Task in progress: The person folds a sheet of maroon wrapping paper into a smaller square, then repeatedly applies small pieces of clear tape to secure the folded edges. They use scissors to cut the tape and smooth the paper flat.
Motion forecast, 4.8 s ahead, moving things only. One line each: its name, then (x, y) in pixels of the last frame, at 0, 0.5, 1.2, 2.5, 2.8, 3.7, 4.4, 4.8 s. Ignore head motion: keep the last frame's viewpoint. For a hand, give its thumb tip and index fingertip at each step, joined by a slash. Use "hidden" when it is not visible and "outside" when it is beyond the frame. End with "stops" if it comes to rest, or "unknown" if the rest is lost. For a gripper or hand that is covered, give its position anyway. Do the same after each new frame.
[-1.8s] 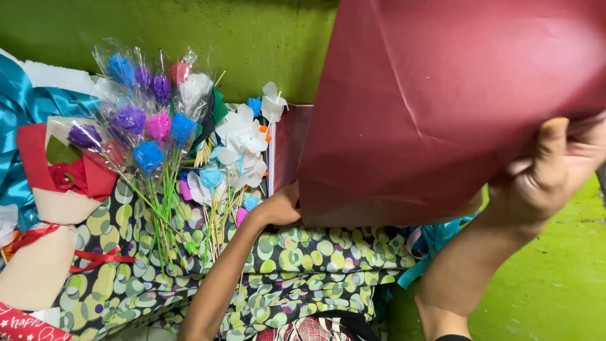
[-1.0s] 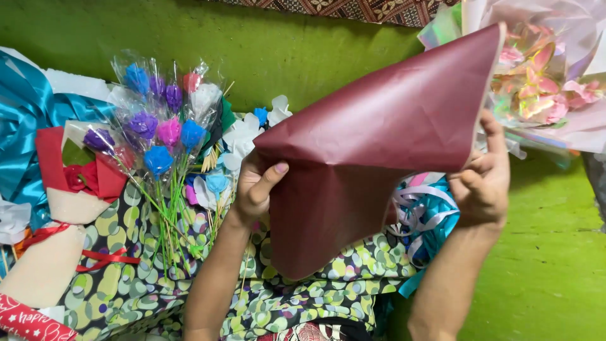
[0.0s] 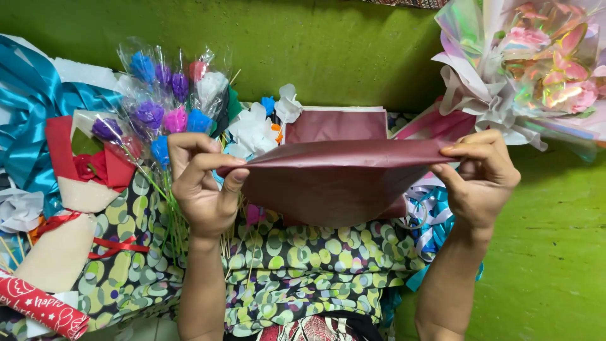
maroon wrapping paper sheet: (341, 175) (368, 159) (348, 146) (340, 181) (337, 177) (342, 187) (350, 195) (367, 192)
left hand: (240, 171)/(241, 162) (303, 142)/(298, 133) (289, 128)/(286, 122) (290, 219)/(301, 206) (297, 222)/(304, 222) (294, 210)/(297, 219) (285, 221)/(298, 210) (327, 243)/(323, 220)
right hand: (431, 160)/(450, 148) (432, 147)/(476, 111) (426, 139)/(428, 137) (392, 228)/(387, 226) (384, 230)/(382, 227) (400, 230)/(419, 212) (394, 229)/(395, 214) (422, 224)/(428, 226)

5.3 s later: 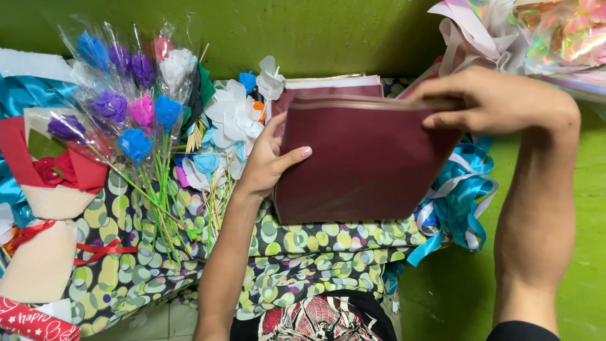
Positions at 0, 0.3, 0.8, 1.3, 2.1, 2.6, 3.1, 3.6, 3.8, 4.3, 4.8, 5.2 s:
maroon wrapping paper sheet: (360, 159) (337, 153) (326, 169) (318, 168) (340, 152) (367, 165) (340, 161) (325, 166) (326, 166) (350, 164) (343, 107) (328, 151)
left hand: (309, 148)/(295, 112) (293, 156)/(284, 142) (294, 180)/(254, 163) (304, 195)/(294, 174) (298, 199)/(261, 171) (392, 304)/(374, 206) (271, 154)/(263, 140) (272, 151)/(258, 133) (269, 140)/(264, 133) (311, 184)/(327, 159) (286, 173)/(272, 149) (276, 201)/(250, 168)
right hand: (425, 126)/(402, 107) (383, 84)/(395, 51) (345, 170)/(349, 154) (381, 152)/(389, 138) (414, 163)/(425, 158) (406, 244)/(401, 206) (350, 160)/(353, 144) (334, 177)/(339, 164) (335, 178)/(340, 164) (305, 227)/(321, 165) (441, 137)/(426, 121) (396, 142)/(394, 137)

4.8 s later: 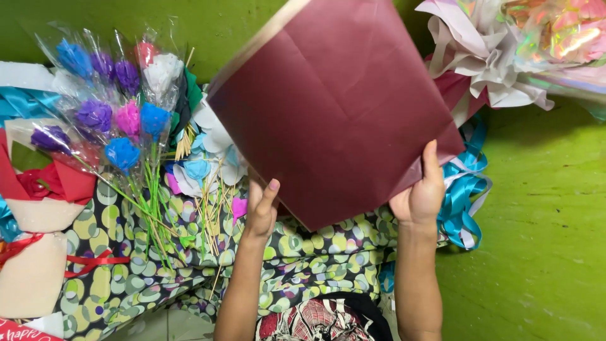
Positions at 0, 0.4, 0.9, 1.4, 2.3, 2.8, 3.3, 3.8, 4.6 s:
maroon wrapping paper sheet: (333, 109) (321, 152) (323, 159) (333, 161) (334, 147) (327, 148) (334, 147) (334, 166) (322, 162)
left hand: (278, 178)/(264, 153) (269, 205)/(242, 172) (293, 205)/(308, 196) (313, 212)/(324, 197) (264, 175)/(270, 161) (263, 170)/(265, 163) (296, 195)/(309, 180) (293, 195)/(303, 196) (313, 221)/(326, 215)
right hand: (433, 138)/(417, 122) (389, 142)/(387, 137) (385, 152)/(428, 137) (352, 252)/(353, 193) (359, 205)/(346, 196) (351, 198)/(347, 189) (375, 190)/(358, 180) (372, 197)/(375, 181) (356, 210)/(353, 200)

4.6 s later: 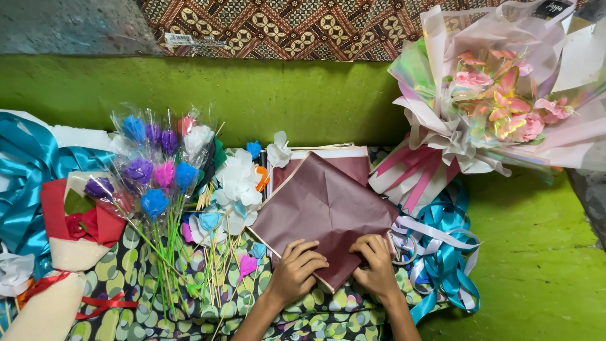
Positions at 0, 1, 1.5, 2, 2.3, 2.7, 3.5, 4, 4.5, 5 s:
maroon wrapping paper sheet: (324, 216) (323, 201) stops
left hand: (314, 270)/(327, 264) (316, 248)/(307, 251) (318, 242)/(313, 236) (316, 235)/(314, 221) (314, 241)/(315, 233) (313, 245)/(313, 239) (312, 245)/(321, 240) (314, 244)/(321, 239) (315, 244)/(320, 238) (315, 253)/(317, 244)
right hand: (354, 262)/(352, 252) (341, 249)/(344, 250) (339, 240)/(350, 246) (336, 239)/(341, 231) (335, 240)/(336, 234) (339, 242)/(341, 241) stops

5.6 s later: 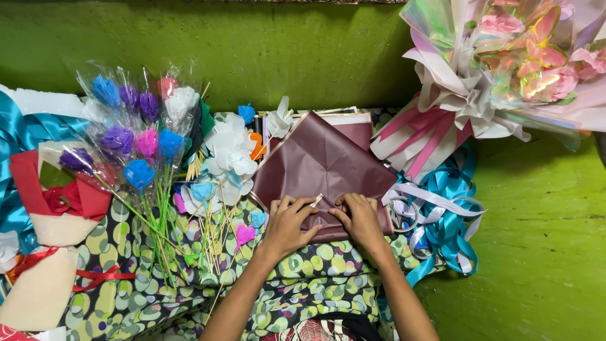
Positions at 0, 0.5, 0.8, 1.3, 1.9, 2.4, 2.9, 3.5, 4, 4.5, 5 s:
maroon wrapping paper sheet: (323, 167) (323, 170) (323, 176) (324, 181) (324, 172) (324, 171) (324, 170) (324, 173) (321, 172) (320, 169) (325, 169)
white tape roll: (401, 216) (401, 216) (401, 216) (401, 216) (401, 216) (401, 216) (401, 216) (401, 216) (406, 217) (342, 182) (321, 177)
left hand: (320, 227)/(317, 212) (305, 200)/(312, 192) (311, 202)/(317, 211) (318, 218)/(321, 210) (323, 243)/(316, 231) (316, 220)/(310, 227) (314, 223)/(317, 207) (312, 230)/(328, 221) (323, 224)/(327, 220) (325, 224)/(328, 220) (312, 197)/(312, 189)
right hand: (331, 211)/(338, 206) (331, 219)/(337, 201) (334, 248)/(335, 237) (334, 276)/(330, 238) (341, 225)/(338, 225) (342, 223)/(345, 224) (339, 223)/(346, 220) (368, 218)/(372, 220) (403, 233)/(404, 231) (347, 201)/(344, 198) (322, 196)/(321, 194)

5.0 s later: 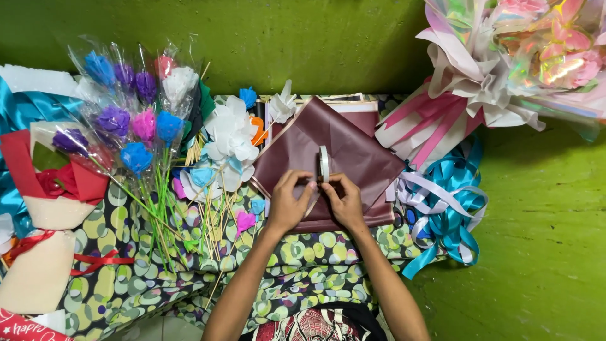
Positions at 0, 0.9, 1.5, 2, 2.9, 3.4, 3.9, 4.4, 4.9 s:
white tape roll: (324, 164) (328, 176) (329, 179) (334, 177) (336, 189) (334, 188) (335, 185) (332, 188) (338, 183)
left hand: (314, 184)/(314, 176) (326, 194)/(336, 187) (320, 200)/(342, 185) (334, 191)/(333, 189) (329, 195)/(335, 204) (326, 192)/(319, 207) (323, 192)/(327, 203) (324, 189)/(316, 202) (323, 190)/(328, 201)
right hand: (324, 183)/(324, 181) (346, 176)/(335, 177) (344, 177)/(338, 180) (356, 175)/(350, 181) (341, 182)/(337, 178) (334, 183)/(331, 181) (345, 180)/(336, 181) (334, 186)/(333, 184) (351, 178)/(341, 186)

